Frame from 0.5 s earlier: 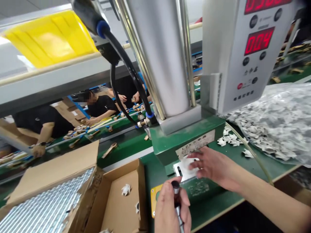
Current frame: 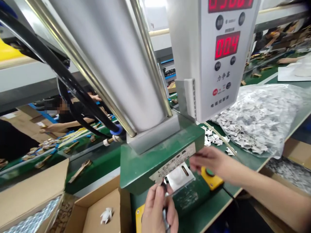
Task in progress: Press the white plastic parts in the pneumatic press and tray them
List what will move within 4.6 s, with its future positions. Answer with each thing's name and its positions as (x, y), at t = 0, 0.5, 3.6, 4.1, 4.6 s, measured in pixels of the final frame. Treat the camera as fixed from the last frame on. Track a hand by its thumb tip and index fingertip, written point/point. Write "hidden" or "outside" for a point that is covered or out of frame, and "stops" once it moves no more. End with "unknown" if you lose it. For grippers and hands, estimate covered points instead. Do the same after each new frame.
stack of metal rings: (165, 207) (175, 185) hidden hidden (165, 183)
left hand: (160, 183)/(164, 180) (174, 164)/(175, 171) unknown

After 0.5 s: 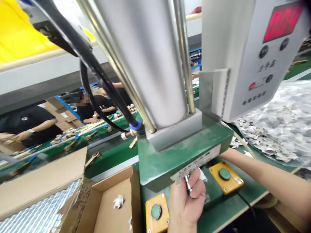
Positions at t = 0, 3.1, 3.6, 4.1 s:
stack of metal rings: (188, 184) hidden hidden (177, 180)

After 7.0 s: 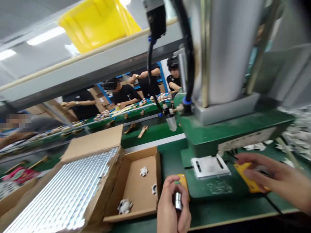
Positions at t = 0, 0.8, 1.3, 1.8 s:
stack of metal rings: (178, 201) (195, 208) hidden hidden
white plastic impeller: hidden (156, 170) (149, 174) (149, 174)
left hand: (174, 181)/(179, 180) (188, 192)/(199, 203) unknown
right hand: (242, 167)/(235, 155) (150, 184)/(149, 170) (240, 149)/(232, 151) (250, 143)/(241, 140)

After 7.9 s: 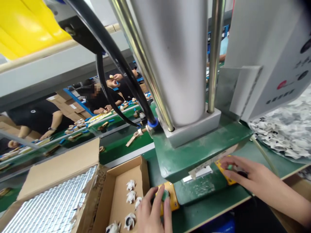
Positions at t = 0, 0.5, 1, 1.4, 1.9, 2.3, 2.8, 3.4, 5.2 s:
stack of metal rings: hidden hidden hidden hidden hidden hidden (58, 203) outside (178, 197)
white plastic impeller: hidden hidden (192, 181) (119, 218) stops
left hand: (166, 200)/(163, 186) (166, 210)/(168, 198) (67, 212)/(71, 209) (92, 184)/(87, 185) (93, 175)/(90, 176) (91, 174)/(92, 175) (50, 190)/(62, 185) (81, 219)/(76, 224) (173, 178)/(177, 176)

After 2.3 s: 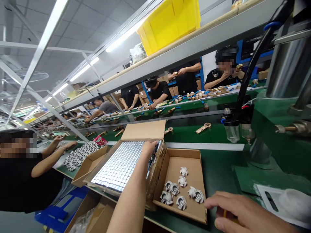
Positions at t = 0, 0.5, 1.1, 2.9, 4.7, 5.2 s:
stack of metal rings: hidden (141, 150) (166, 182) (278, 220) hidden hidden
left hand: (157, 141)/(156, 142) (140, 139)/(144, 140) (160, 168)/(161, 170) (272, 194)/(272, 195) unknown
right hand: (219, 221)/(205, 210) (187, 189)/(180, 185) (203, 231)/(204, 223) outside outside outside/(306, 175)

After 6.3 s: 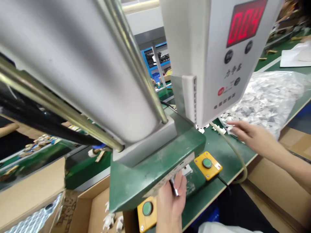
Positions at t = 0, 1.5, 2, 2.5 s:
stack of metal rings: (174, 188) hidden (132, 219) (152, 232)
white plastic impeller: (230, 129) hidden (197, 167) (164, 196)
right hand: (232, 132)/(227, 127) (210, 170)/(205, 164) (186, 172)/(183, 167) (157, 208)/(158, 208)

